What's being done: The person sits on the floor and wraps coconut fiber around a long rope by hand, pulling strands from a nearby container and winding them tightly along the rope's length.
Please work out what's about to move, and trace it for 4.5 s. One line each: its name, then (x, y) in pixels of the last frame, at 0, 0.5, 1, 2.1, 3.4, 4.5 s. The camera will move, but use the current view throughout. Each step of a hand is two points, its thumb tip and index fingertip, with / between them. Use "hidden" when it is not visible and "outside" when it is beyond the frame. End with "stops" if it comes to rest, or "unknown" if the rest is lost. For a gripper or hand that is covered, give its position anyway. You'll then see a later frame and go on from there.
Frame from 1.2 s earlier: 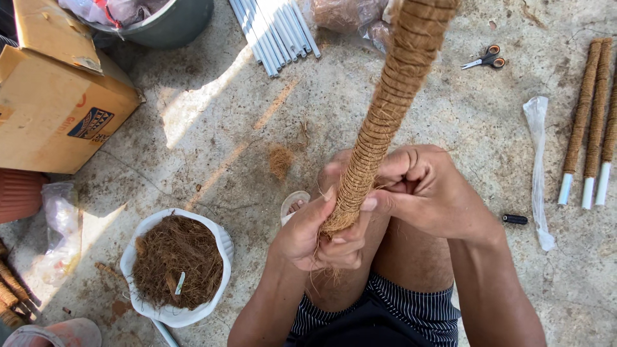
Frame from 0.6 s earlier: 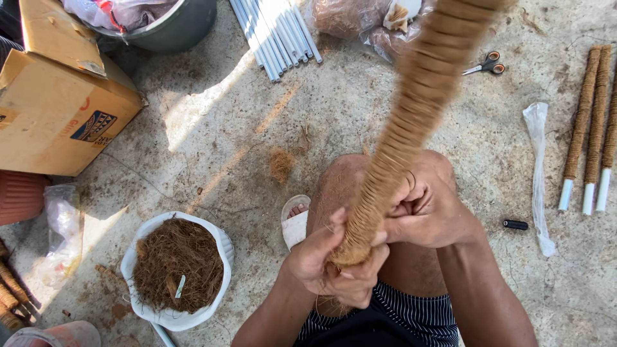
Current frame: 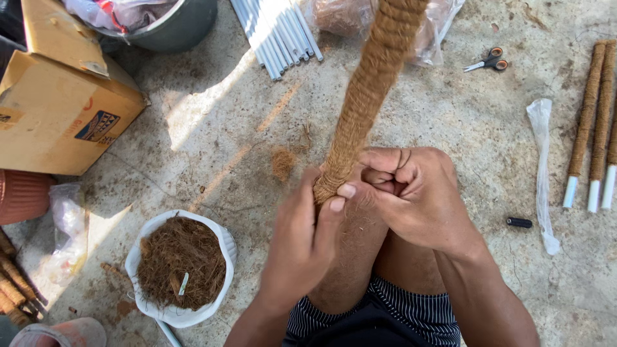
coconut fiber wrapped pole: (364, 101) (335, 99) (342, 97) (331, 96) (325, 90) (310, 87)
thin dark thread: (403, 159) (407, 156) (408, 165) (404, 193) hidden hidden
left hand: (333, 197)/(339, 176) (316, 164)/(350, 173) (323, 167)/(349, 189) (312, 145)/(334, 167) (312, 164)/(329, 186) (282, 160)/(294, 179)
right hand: (351, 186)/(360, 188) (346, 167)/(344, 177) (353, 165)/(349, 181) (442, 224)/(406, 277) (502, 161)/(442, 155) (576, 187)/(536, 72)

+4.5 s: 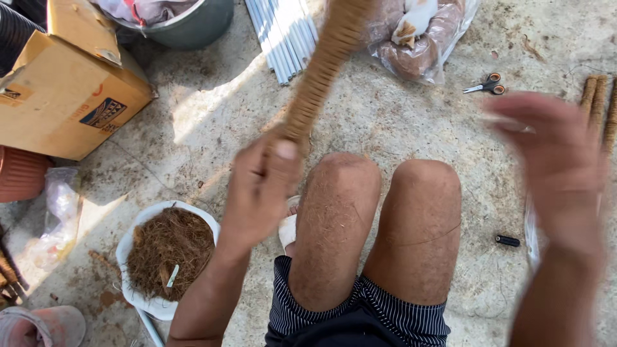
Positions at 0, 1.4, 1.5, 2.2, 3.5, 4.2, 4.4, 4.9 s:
coconut fiber wrapped pole: (316, 85) (356, 101) (371, 101) (414, 100) (360, 104) (359, 92) (362, 100) (379, 97)
thin dark thread: hidden (426, 173) (422, 170) (411, 167) (402, 158) (410, 140) (404, 145) (412, 141)
left hand: (287, 151)/(296, 172) (318, 179)/(341, 207) (319, 185)/(343, 220) (287, 156)/(356, 190) (309, 177)/(345, 205) (322, 161)/(342, 175) (309, 177)/(333, 213) (306, 160)/(340, 162)
right hand: (554, 176)/(521, 78) (358, 178)/(361, 171) (352, 206)/(348, 174) (357, 196)/(347, 183) (347, 186)/(343, 186) (350, 151)/(348, 119) (348, 177)/(331, 142) (359, 162)/(358, 163)

